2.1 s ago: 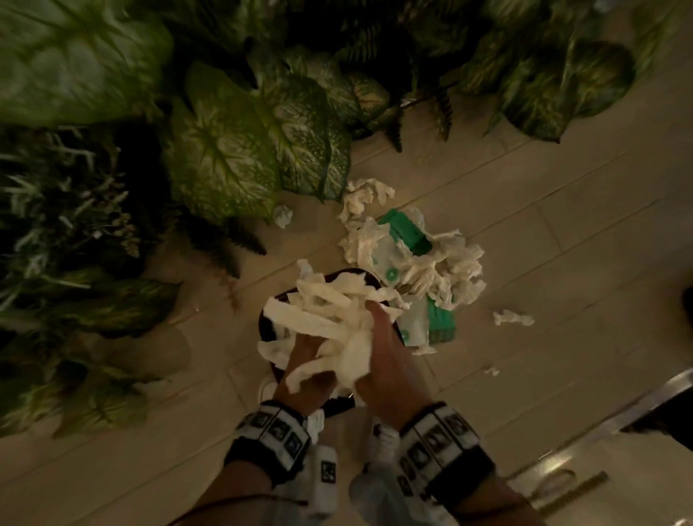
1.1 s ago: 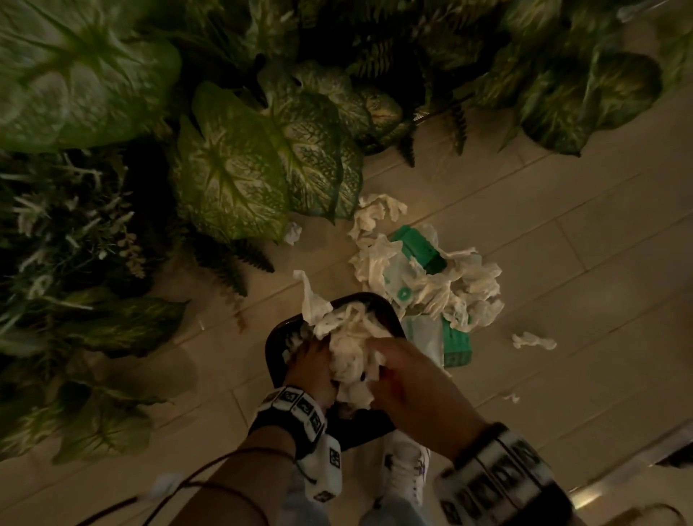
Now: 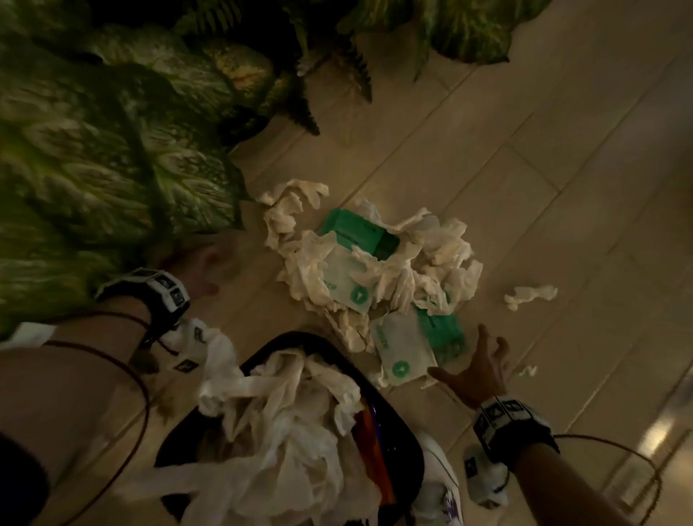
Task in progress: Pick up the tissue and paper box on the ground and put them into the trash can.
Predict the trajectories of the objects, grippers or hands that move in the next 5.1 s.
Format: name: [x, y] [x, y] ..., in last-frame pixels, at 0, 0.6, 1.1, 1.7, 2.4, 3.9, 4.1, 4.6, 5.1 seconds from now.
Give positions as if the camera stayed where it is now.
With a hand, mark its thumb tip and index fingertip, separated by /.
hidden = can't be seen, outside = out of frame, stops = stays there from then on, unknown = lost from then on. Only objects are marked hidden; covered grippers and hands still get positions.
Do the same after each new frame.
green and white paper box: [417, 343] [417, 343] [409, 340] [399, 319] outside [359, 507] stops
small twisted tissue: [531, 295] [531, 295] [531, 295] [531, 295] [531, 295] [531, 295] [531, 295] [531, 295] [530, 309]
crumpled white tissue: [307, 266] [307, 266] [318, 270] [275, 280] [254, 452] hidden hidden hidden hidden
left hand: [216, 288]/[213, 255] [301, 274]/[323, 218] [303, 266]/[307, 264] [259, 251]/[254, 274] [307, 489]/[292, 472] outside [463, 439]/[454, 423] [412, 428]/[410, 409] [481, 314]/[423, 298]
right hand: [427, 369]/[476, 327] [390, 355]/[408, 280] [412, 353]/[411, 333] [400, 315]/[398, 298] outside [597, 445]/[597, 430] [549, 384]/[531, 366] [540, 338]/[530, 337] [526, 312]/[523, 306]

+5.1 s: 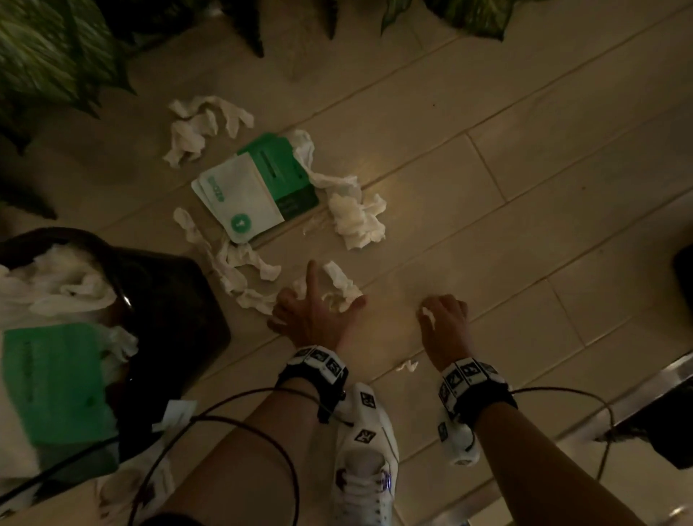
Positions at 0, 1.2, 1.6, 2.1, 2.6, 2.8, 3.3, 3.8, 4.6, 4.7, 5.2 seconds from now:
curled white tissue: [202, 127] [202, 127] [202, 127] [202, 127] [202, 127] [202, 127] [202, 127] [202, 127] [202, 127] [194, 125] [222, 148]
tissue wad with a tail: [356, 217] [356, 217] [344, 218] [211, 280] [24, 325] [90, 313] [14, 368] [31, 356] stops
bunch of tissue strips: [298, 291] [247, 251] [263, 262] [147, 369] [27, 356] [71, 356] outside [20, 431] stops
thin tissue strip: hidden hidden hidden [341, 291] [341, 291] [341, 291] [341, 291] [341, 291] [341, 291] [341, 291] [287, 278]
left hand: [367, 300]/[316, 267] [282, 241]/[211, 239] [280, 290]/[265, 280] [124, 413]/[100, 373] [16, 397]/outside [109, 407]/[72, 366] outside [121, 466]/[134, 474] [359, 283]/[313, 246] [384, 297]/[340, 268] [263, 273]/[262, 268]
right hand: [422, 316]/[422, 309] [311, 232]/[347, 173] [349, 236]/[354, 227] [192, 325]/[217, 309] outside [80, 383]/[85, 322] outside [297, 317]/[296, 292] [171, 164]/[167, 112] [177, 153]/[171, 118] [218, 166]/[209, 136]

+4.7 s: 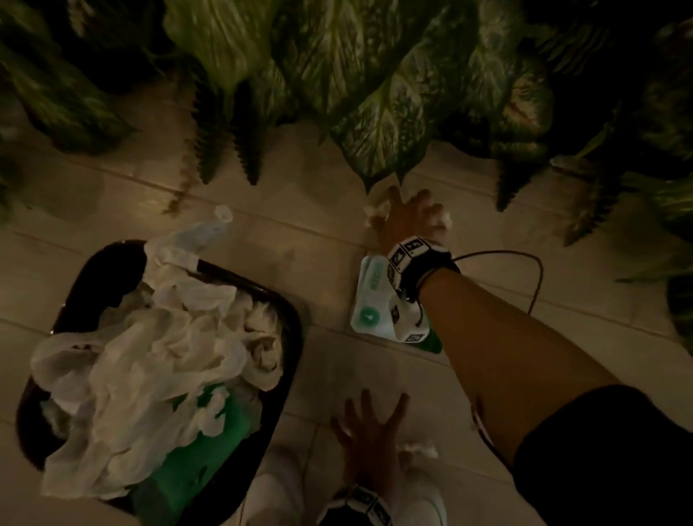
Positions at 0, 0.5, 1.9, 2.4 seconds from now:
green and white paper box: [384, 304] [384, 304] [112, 371] [207, 335]
curled white tissue: [406, 215] [416, 261] [147, 360] hidden
thin tissue strip: [417, 449] [368, 404] hidden hidden
left hand: [422, 491]/[404, 416] [351, 372]/[350, 360] [76, 358]/[52, 362] [184, 342]/[162, 319]
right hand: [374, 221]/[394, 193] [400, 272]/[413, 240] [133, 414]/[189, 318] [196, 394]/[231, 320]

